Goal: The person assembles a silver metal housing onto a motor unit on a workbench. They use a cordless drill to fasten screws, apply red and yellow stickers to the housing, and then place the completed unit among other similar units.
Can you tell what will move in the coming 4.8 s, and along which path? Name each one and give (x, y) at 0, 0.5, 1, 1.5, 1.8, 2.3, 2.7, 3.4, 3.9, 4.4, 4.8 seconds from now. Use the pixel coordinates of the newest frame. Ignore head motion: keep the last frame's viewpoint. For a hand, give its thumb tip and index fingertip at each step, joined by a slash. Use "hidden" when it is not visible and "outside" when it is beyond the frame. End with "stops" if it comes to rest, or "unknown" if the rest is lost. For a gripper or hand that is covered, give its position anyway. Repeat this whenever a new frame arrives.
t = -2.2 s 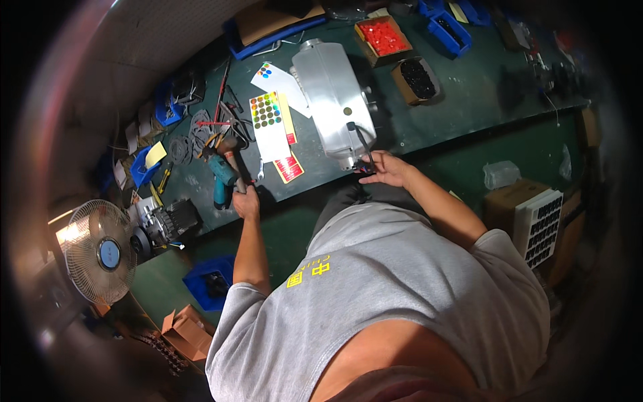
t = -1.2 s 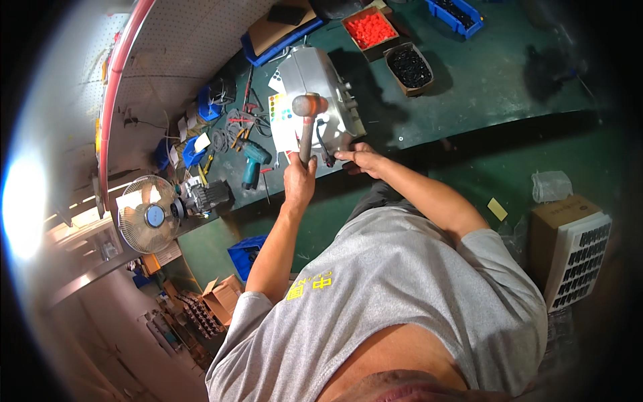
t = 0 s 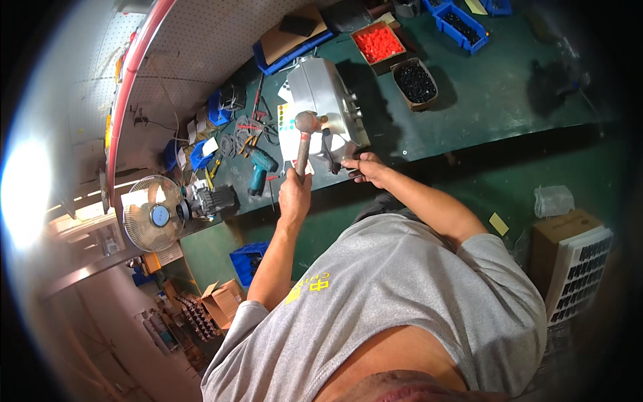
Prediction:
wooden-handled mallet: (305, 139) (295, 126) (309, 139) (312, 135) (272, 149) (262, 169) (249, 157) (220, 139) stops
white sheet of oval stickers: (285, 91) (285, 91) (285, 91) (285, 91) (285, 91) (285, 91) (285, 91) (285, 91) (301, 95) (292, 89) (239, 90)
left hand: (309, 174)/(298, 177) (306, 162)/(295, 165) (319, 169)/(310, 170) (325, 166)/(318, 169) (304, 166)/(302, 170) (302, 184)/(299, 189) (300, 175)/(292, 177) (284, 150)/(269, 143) (302, 94)/(285, 87) (289, 86)/(280, 84) (247, 96)/(241, 89)
right hand: (343, 162)/(348, 164) (343, 161)/(348, 163) (344, 160)/(348, 164) (347, 159)/(349, 162) (347, 160)/(350, 163) (368, 157)/(368, 159) (364, 124)/(360, 119) (388, 118)/(386, 113) (431, 125)/(429, 119) (415, 109)/(413, 104) (263, 76)/(260, 68)

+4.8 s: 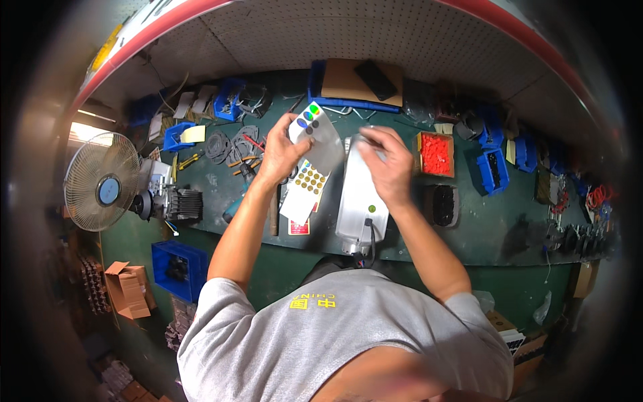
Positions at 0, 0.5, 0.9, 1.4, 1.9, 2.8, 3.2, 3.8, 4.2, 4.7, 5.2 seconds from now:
silver metal heater housing: (364, 196) (364, 196) (364, 196) (364, 196) (364, 196) (364, 196) (364, 196) (365, 193) (359, 221) (363, 235) (358, 244)
white sheet of oval stickers: (318, 136) (300, 176) (312, 183) (332, 197) (331, 192) (299, 171) stops
oval holographic sticker: hidden (318, 163) (343, 154) (347, 160) (368, 163) (374, 178) (376, 178) (370, 181) (359, 193) (369, 210) (371, 229)
left hand: (312, 142)/(306, 125) (310, 187)/(317, 161) (309, 196)/(329, 164) (320, 208)/(345, 169) (317, 204)/(341, 170) (311, 226)/(297, 201) (340, 251)/(336, 243) (334, 247)/(342, 247) (296, 260)/(322, 269) (291, 264)/(302, 281) (285, 262)/(296, 275)
right hand: (362, 148)/(364, 136) (319, 166)/(320, 155) (346, 160)/(341, 159) (354, 168)/(351, 160) (373, 169)/(377, 154) (378, 179)/(388, 169) (390, 162)/(397, 152) (374, 127)/(371, 124) (380, 147)/(381, 147) (396, 164)/(396, 166) (411, 181)/(408, 180)

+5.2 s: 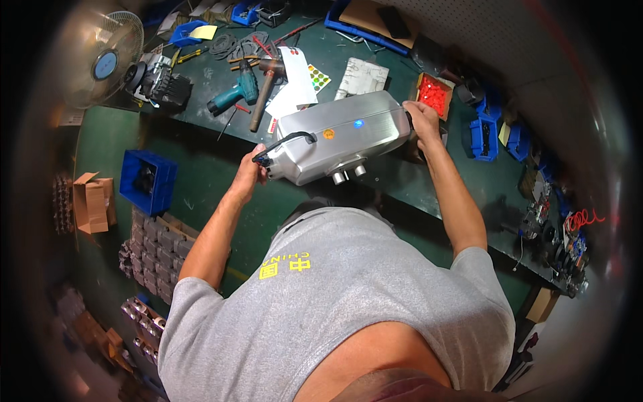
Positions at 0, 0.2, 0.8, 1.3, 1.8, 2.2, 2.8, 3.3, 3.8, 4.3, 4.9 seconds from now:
silver metal heater housing: (340, 138) (333, 137) (335, 130) (352, 99) stops
wooden-handled mallet: (267, 81) (267, 81) (267, 81) (267, 81) (267, 81) (267, 81) (267, 81) (268, 81) (271, 81) (295, 77) (342, 93)
oval holographic sticker: (358, 124) (352, 124) (343, 119) (361, 88) (363, 87) (363, 84) (363, 84) (363, 84) (363, 84) (366, 86) hidden
left hand: (259, 143)/(265, 163) (257, 144)/(263, 162) (274, 159)/(280, 160) (319, 149)/(323, 157) (326, 151)/(330, 157) (288, 143)/(283, 142) (238, 125)/(234, 121) (256, 116)/(251, 112) (270, 104)/(267, 105) (279, 116)/(275, 107) (314, 117)/(315, 103)
right hand: (405, 103)/(402, 104) (400, 101)/(398, 103) (385, 84)/(385, 86) (371, 42)/(372, 44) (366, 44)/(371, 41) (396, 99)/(398, 95) (393, 124)/(397, 119) (323, 136)/(324, 130) (302, 145)/(303, 141) (318, 152)/(320, 147) (318, 151)/(320, 147)

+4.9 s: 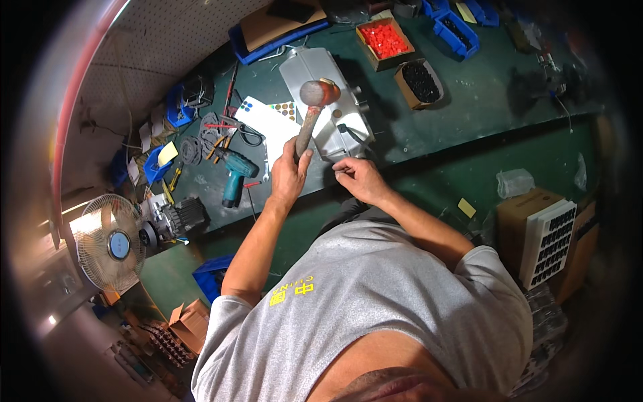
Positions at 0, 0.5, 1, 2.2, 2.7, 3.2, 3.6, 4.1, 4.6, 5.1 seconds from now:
wooden-handled mallet: (312, 114) (305, 105) (315, 123) (261, 131) (252, 149) stops
oval holographic sticker: hidden hidden (323, 86) (322, 86) (320, 85) (322, 89) (307, 94) hidden hidden hidden
left hand: (309, 152)/(299, 139) (305, 146)/(290, 126) (300, 163)/(288, 141) (273, 167)/(262, 157) (308, 172)/(307, 168) (343, 161)/(359, 154) (325, 172)/(357, 163) (364, 158)/(341, 167) (365, 158)/(353, 165) (364, 158)/(352, 164)
right hand: (338, 175)/(337, 169) (339, 174)/(338, 169) (339, 173)/(337, 167) (350, 175)/(349, 170) (352, 88)/(349, 82) (279, 60)/(287, 55) (274, 63)/(283, 54) (275, 46)/(286, 49) (335, 54)/(335, 56) (375, 121)/(374, 123)

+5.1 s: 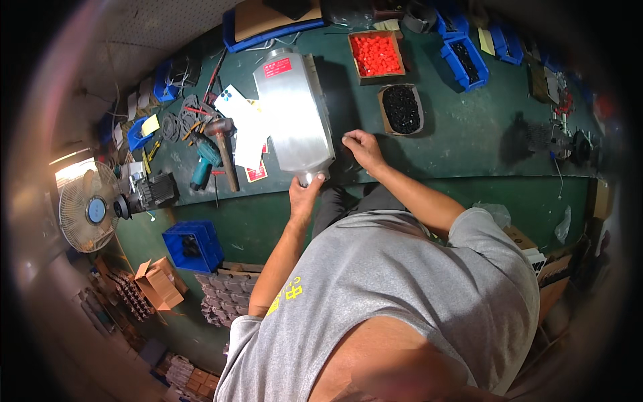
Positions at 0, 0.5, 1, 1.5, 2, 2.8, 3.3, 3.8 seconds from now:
silver metal heater housing: (294, 114) (277, 116) (250, 135) (269, 116) (293, 113) stops
teal cordless drill: (208, 155) (208, 155) (208, 155) (208, 155) (208, 155) (215, 150) (185, 182) (216, 210)
left hand: (320, 175)/(311, 176) (312, 175)/(315, 171) (298, 179)/(318, 173) (310, 173)/(297, 177) (326, 173)/(298, 174) (213, 167)/(201, 152) (195, 191)/(186, 180) (223, 226)/(216, 209)
right hand: (343, 139)/(343, 139) (331, 135)/(327, 133) (289, 154)/(289, 152) (333, 143)/(331, 142) (351, 145)/(349, 144) (324, 175)/(338, 163) (306, 174)/(328, 164) (301, 175)/(331, 164)

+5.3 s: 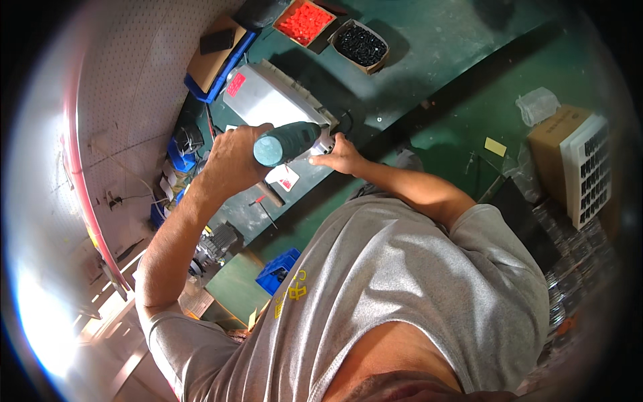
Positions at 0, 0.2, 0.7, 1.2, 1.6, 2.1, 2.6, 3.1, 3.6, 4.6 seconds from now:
silver metal heater housing: (273, 103) (272, 104) (273, 102) (274, 104) (274, 103) (275, 104) (274, 106) (273, 119) (292, 103) (334, 106)
teal cordless drill: (286, 143) (277, 143) (278, 136) (277, 138) (283, 139) (282, 142) (273, 143) (254, 191) (269, 180) (269, 180)
left hand: (269, 160)/(272, 137) (268, 162)/(267, 144) (283, 160)/(274, 142) (277, 159)/(273, 140) (283, 161)/(279, 144) (286, 161)/(277, 141) (279, 166)/(273, 148) (265, 200)/(249, 193) (304, 178)/(292, 171) (308, 188)/(345, 178)
right hand: (313, 161)/(336, 142) (319, 151)/(333, 143) (324, 146)/(332, 135) (322, 147)/(331, 137) (322, 147)/(330, 139) (322, 149)/(332, 144) (322, 149)/(334, 145) (310, 89)/(316, 87) (243, 56)/(244, 60) (281, 23)/(308, 24)

